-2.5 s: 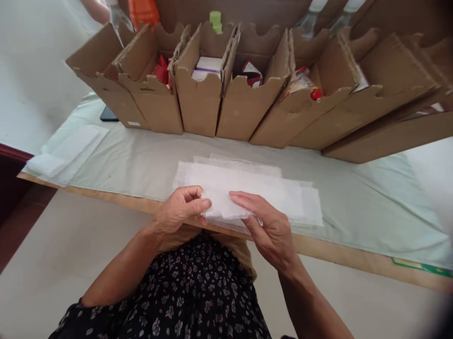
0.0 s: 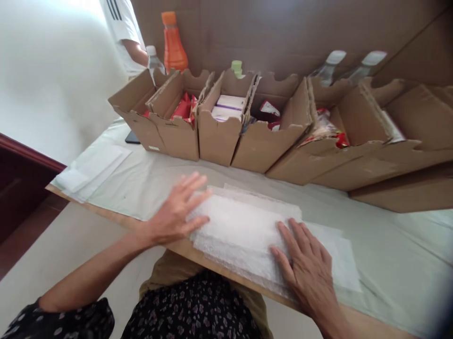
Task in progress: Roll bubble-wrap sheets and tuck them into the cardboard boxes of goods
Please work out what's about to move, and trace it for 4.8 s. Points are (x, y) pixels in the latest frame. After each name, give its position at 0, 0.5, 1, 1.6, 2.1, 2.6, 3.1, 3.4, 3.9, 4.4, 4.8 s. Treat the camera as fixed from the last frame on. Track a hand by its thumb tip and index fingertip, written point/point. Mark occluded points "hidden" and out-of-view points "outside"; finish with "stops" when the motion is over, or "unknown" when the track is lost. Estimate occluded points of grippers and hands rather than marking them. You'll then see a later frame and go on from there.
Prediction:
stack of bubble-wrap sheets: (258, 240) (258, 240) (258, 240) (258, 240) (258, 240) (258, 240) (258, 240) (258, 240) (273, 243) (265, 239) (254, 235)
folded bubble-wrap sheet: hidden hidden (122, 53) (237, 240) (234, 256) (264, 261) (276, 239) (277, 240) hidden hidden hidden
right hand: (275, 245)/(278, 222) (278, 245)/(280, 223) (279, 245)/(281, 224) (256, 259)/(270, 218) (262, 259)/(254, 256) (326, 270)/(329, 266) (357, 266)/(364, 260) (349, 261)/(349, 255) (350, 265)/(332, 250) (332, 265)/(320, 255) (303, 268)/(288, 231)

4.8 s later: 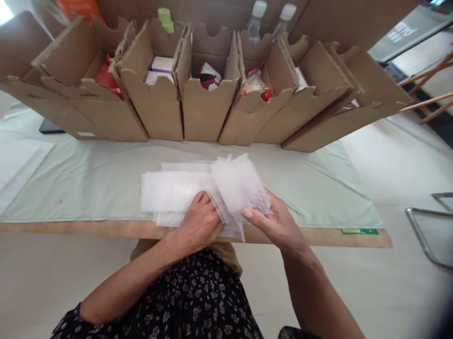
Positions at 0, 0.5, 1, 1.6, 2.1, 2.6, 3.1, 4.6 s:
stack of bubble-wrap sheets: (205, 193) (187, 192) (191, 193) (193, 192) (191, 195) (178, 181) (157, 193) (164, 198)
left hand: (224, 216)/(227, 214) (199, 216)/(198, 224) (208, 217)/(212, 208) (204, 213)/(200, 190) (205, 212)/(211, 203) (154, 242)/(159, 233) (68, 259)/(151, 215) (119, 186)/(134, 184)
right hand: (245, 206)/(236, 183) (223, 203)/(215, 187) (228, 206)/(223, 194) (212, 219)/(212, 194) (226, 191)/(223, 183) (190, 193)/(199, 165) (164, 209)/(169, 176) (181, 211)/(174, 194)

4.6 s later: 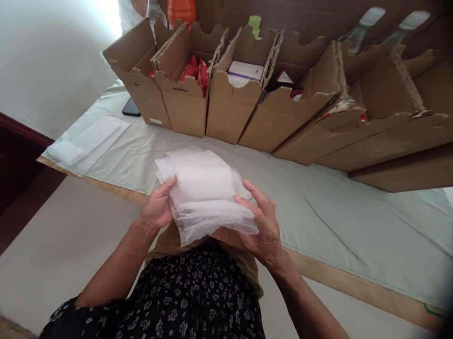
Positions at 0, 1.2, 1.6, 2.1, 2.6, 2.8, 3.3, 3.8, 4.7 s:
stack of bubble-wrap sheets: (205, 196) (145, 183) (95, 111) (113, 129) (111, 127) (116, 126) stops
cardboard file box holding a white carton: (418, 171) (418, 171) (418, 171) (418, 171) (418, 171) (418, 171) (418, 171) (418, 171) outside
left hand: (180, 175)/(190, 176) (97, 157)/(91, 139) (66, 87)/(65, 76) (89, 114)/(82, 99) (118, 129)/(113, 115) (115, 129)/(111, 116) (211, 187)/(215, 169) (232, 202)/(238, 185) (233, 201)/(235, 186)
right hand: (232, 215)/(234, 198) (157, 214)/(143, 217) (99, 150)/(85, 145) (102, 150)/(88, 147) (126, 162)/(121, 160) (152, 174)/(147, 172) (216, 217)/(212, 212) outside (410, 186)/(441, 202)

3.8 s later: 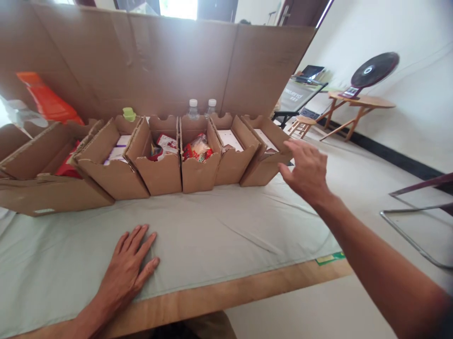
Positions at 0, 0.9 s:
cardboard file box holding a white carton: (268, 151) (254, 198)
right hand: (278, 164)/(278, 146) (228, 193)/(238, 199)

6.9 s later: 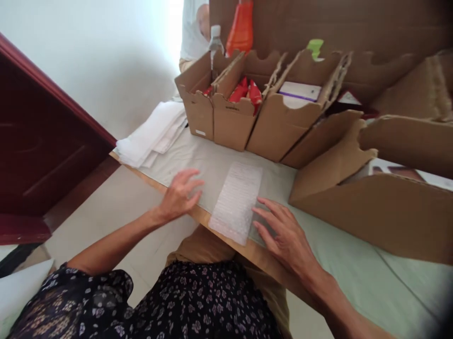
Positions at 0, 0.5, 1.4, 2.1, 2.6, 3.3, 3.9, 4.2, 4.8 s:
short bubble-wrap sheet: (236, 202) (236, 202) (204, 211) (172, 112) hidden hidden hidden hidden hidden
long bubble-wrap strip: hidden hidden (174, 159) (174, 159) (175, 162) (242, 232) (251, 235) (255, 203) (257, 203)
left hand: (196, 189)/(201, 184) (150, 143)/(147, 142) (207, 196)/(209, 177) (168, 111)/(166, 90) (172, 163)/(162, 166) (225, 250)/(230, 243) (233, 251)/(235, 254) (231, 243)/(237, 239) (234, 232)/(245, 228)
right hand: (258, 221)/(250, 211) (249, 213)/(243, 208) (236, 227)/(230, 217) (251, 210)/(247, 206) (249, 212)/(244, 210) (248, 187)/(246, 179) (270, 271)/(253, 251) (257, 217)/(260, 199) (265, 215)/(264, 199)

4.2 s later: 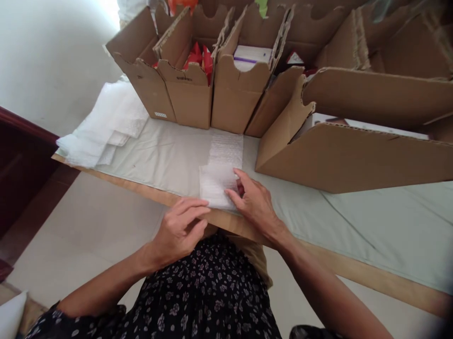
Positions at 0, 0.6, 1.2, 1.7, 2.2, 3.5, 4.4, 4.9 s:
long bubble-wrap strip: (222, 176) (225, 176) (228, 176) (231, 175) (233, 180) (228, 177) (265, 211) outside
left hand: (206, 219)/(212, 215) (210, 208)/(219, 202) (217, 209)/(225, 204) (215, 205)/(223, 204) (217, 196)/(219, 188) (208, 189)/(208, 184) (229, 209)/(233, 187) (318, 135)/(325, 133)
right hand: (229, 189)/(230, 172) (237, 186)/(234, 172) (245, 193)/(242, 174) (235, 214)/(233, 198) (235, 210)/(232, 202) (238, 190)/(233, 181) (270, 222)/(265, 214) outside

